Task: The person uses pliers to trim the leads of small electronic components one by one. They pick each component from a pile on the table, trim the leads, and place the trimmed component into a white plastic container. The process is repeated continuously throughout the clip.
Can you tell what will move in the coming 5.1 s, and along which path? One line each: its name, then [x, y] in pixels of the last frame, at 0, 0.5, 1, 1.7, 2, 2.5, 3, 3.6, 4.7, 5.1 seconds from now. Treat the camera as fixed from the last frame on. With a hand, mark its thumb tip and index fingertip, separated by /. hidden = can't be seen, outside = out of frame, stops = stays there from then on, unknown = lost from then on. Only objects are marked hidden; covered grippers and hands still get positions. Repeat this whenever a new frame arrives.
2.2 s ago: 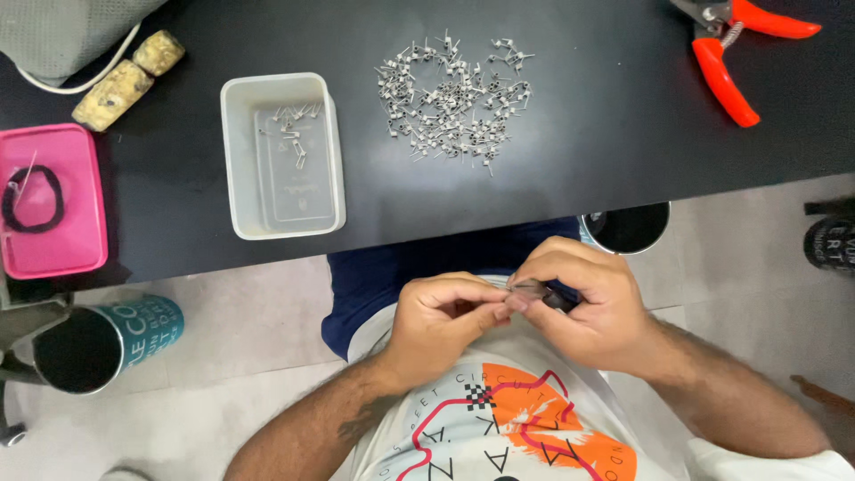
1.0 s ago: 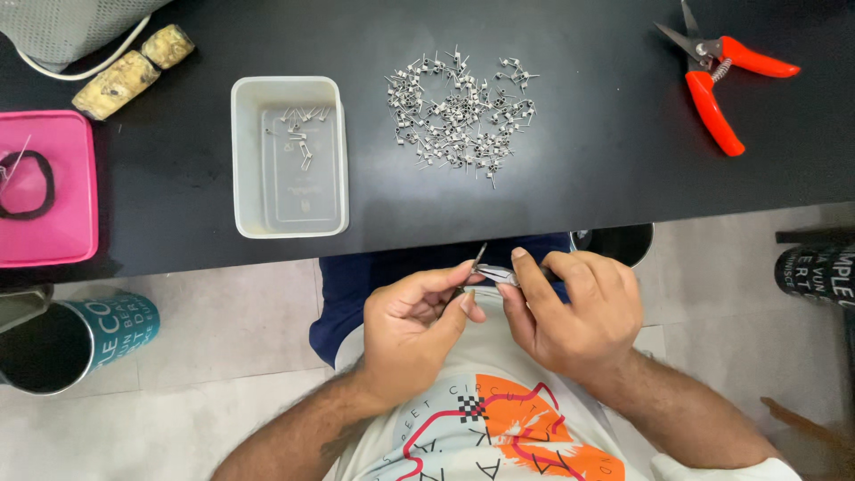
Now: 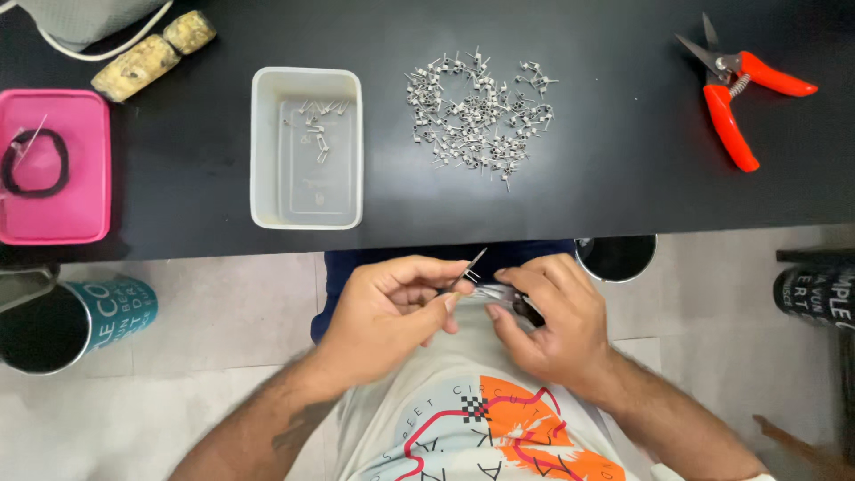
black-handled needle-nose pliers: [516, 301] [513, 310] [530, 308] [568, 76] [601, 123] [605, 131] [597, 278] [527, 290] [512, 312] [503, 337]
thin black-handled screwdriver: [452, 283] [423, 320] [346, 317] [402, 291] [422, 281] [464, 314] [480, 308] [458, 313] [437, 308] [428, 345]
small metal component with leads: [472, 274] [457, 315] [381, 318] hidden hidden hidden hidden hidden hidden hidden
small metal component with leads: hidden hidden hidden hidden hidden [577, 140] [524, 282] [481, 288] [458, 299] [453, 337]
left hand: [454, 302]/[464, 267] [443, 322]/[451, 318] [361, 322]/[372, 317] [293, 156]/[337, 93] [415, 289]/[448, 259] [469, 321]/[495, 300] [498, 301]/[518, 285] [471, 323]/[477, 291] [451, 300]/[448, 307] [444, 313]/[412, 367]
right hand: [490, 301]/[498, 274] [481, 320]/[483, 294] [520, 319]/[500, 303] [551, 79]/[553, 73] [586, 128]/[591, 123] [592, 135]/[593, 131] [536, 281]/[547, 274] [501, 309]/[497, 284] [489, 312]/[500, 312] [482, 343]/[492, 334]

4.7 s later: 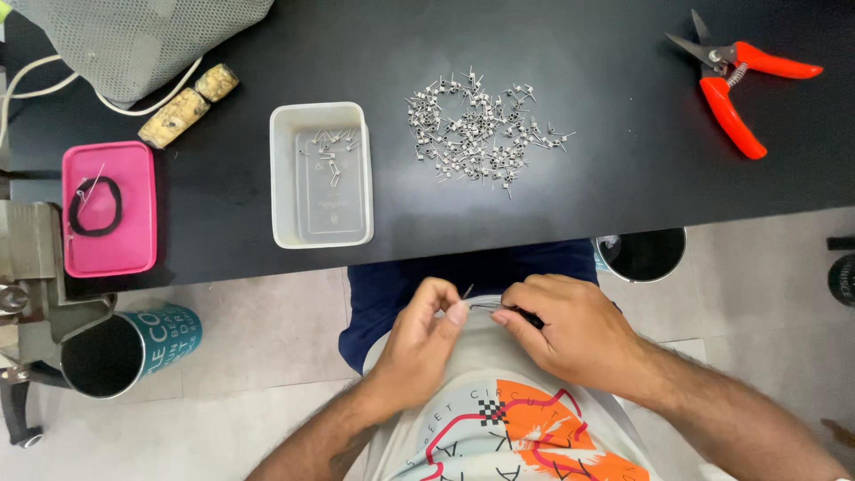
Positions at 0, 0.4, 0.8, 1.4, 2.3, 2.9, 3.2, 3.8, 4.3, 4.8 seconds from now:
black-handled needle-nose pliers: [521, 314] [510, 338] [516, 305] [521, 298] [524, 298] [517, 313] [520, 308] [523, 311] [516, 316] [530, 314]
thin black-handled screwdriver: [448, 314] [440, 349] [455, 332] [457, 324] [456, 322] [459, 321] [456, 322] [456, 319] [448, 318] [469, 347]
small metal component with leads: [468, 305] [462, 340] [469, 304] [483, 305] [467, 296] [476, 303] [472, 301] [473, 301] [466, 306] [478, 334]
left hand: [460, 305]/[459, 312] [453, 318]/[426, 371] [438, 294]/[472, 317] [481, 329]/[492, 302] [461, 327]/[463, 294] [463, 330]/[475, 301] [463, 328]/[475, 299] [462, 326]/[469, 300] [455, 290]/[455, 339] [489, 356]/[478, 336]
right hand: [498, 315]/[510, 315] [488, 344]/[500, 335] [499, 306]/[502, 306] [488, 295]/[484, 297] [510, 306]/[502, 307] [503, 308]/[509, 330] [502, 309]/[506, 300] [503, 310]/[507, 315] [496, 310]/[498, 318] [513, 326]/[520, 308]

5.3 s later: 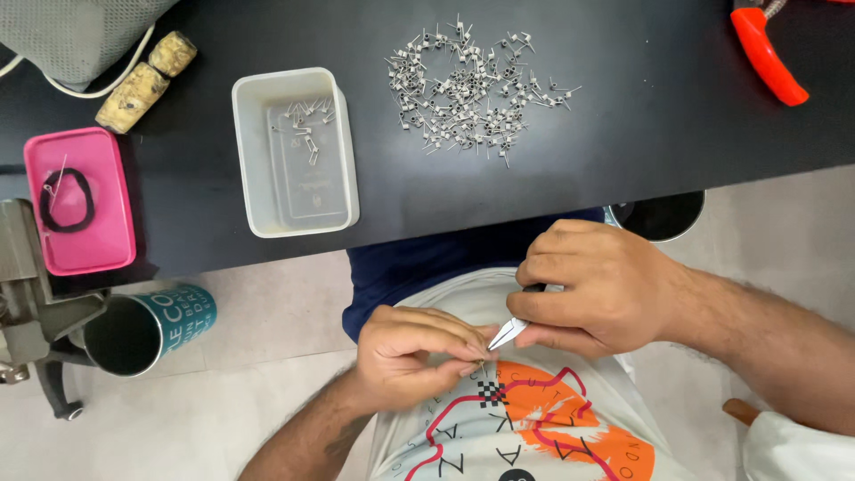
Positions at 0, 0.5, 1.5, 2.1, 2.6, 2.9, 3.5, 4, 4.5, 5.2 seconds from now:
black-handled needle-nose pliers: [529, 314] [537, 334] [543, 328] [539, 332] [539, 332] [534, 333] [536, 326] [533, 336] [538, 332] [538, 332]
right hand: [519, 342]/[516, 308] [522, 357]/[531, 327] [534, 348]/[527, 315] [521, 357]/[531, 322] [524, 360]/[523, 320] [515, 361]/[517, 322] [522, 349]/[521, 313] [507, 362]/[522, 321] [517, 355]/[526, 316] [509, 365]/[526, 316]

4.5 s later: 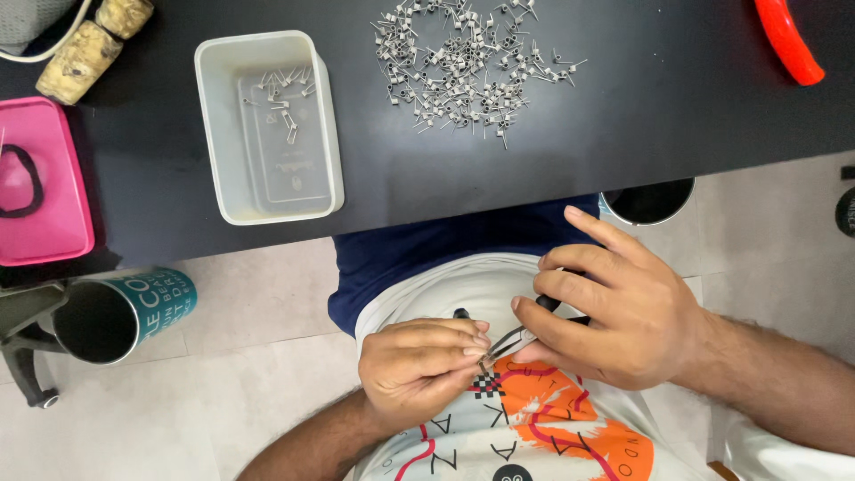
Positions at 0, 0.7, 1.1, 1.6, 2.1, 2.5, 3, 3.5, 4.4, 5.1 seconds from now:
black-handled needle-nose pliers: [537, 329] [536, 328] [534, 326] [552, 276] [541, 243] [540, 250] [536, 245] [526, 244] [529, 269] [547, 263]
thin black-handled screwdriver: [474, 345] [475, 344] [476, 342] [476, 281] [460, 258] [467, 263] [458, 257] [465, 255] [455, 262] [436, 290]
small metal component with leads: [485, 361] [484, 358] [484, 354] [509, 273] [483, 226] [489, 242] [472, 232] [476, 233] [477, 249] [473, 288]
left hand: [481, 365]/[477, 354] [479, 357]/[478, 354] [481, 357]/[477, 354] [504, 283]/[501, 272] [474, 262]/[477, 219] [476, 272]/[484, 236] [470, 268]/[467, 232] [474, 264]/[475, 229] [459, 281]/[469, 244] [471, 296]/[465, 285]
right hand: [515, 353]/[524, 311] [506, 363]/[523, 311] [503, 349]/[520, 310] [514, 285]/[522, 265] [520, 243]/[525, 225] [524, 254]/[533, 230] [521, 249]/[530, 215] [505, 250]/[522, 218] [499, 271]/[506, 243] [546, 287]/[522, 279]

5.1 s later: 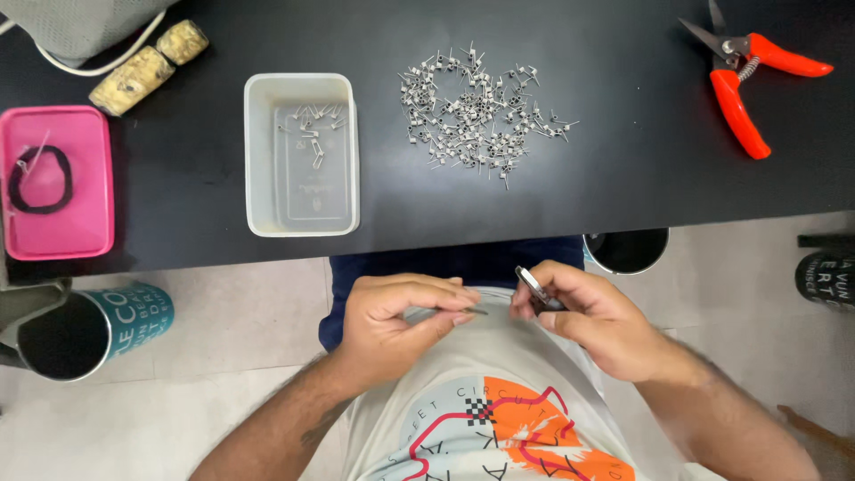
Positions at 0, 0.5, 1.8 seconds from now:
black-handled needle-nose pliers: [540, 293] [541, 318] [548, 294]
thin black-handled screwdriver: [441, 309] [468, 336] [457, 301]
small metal component with leads: [474, 309] [484, 348] [488, 293]
left hand: [472, 317]/[468, 306] [480, 347]/[477, 342] [486, 307]/[481, 296]
right hand: [538, 314]/[517, 306] [530, 334]/[526, 308] [524, 306]/[527, 279]

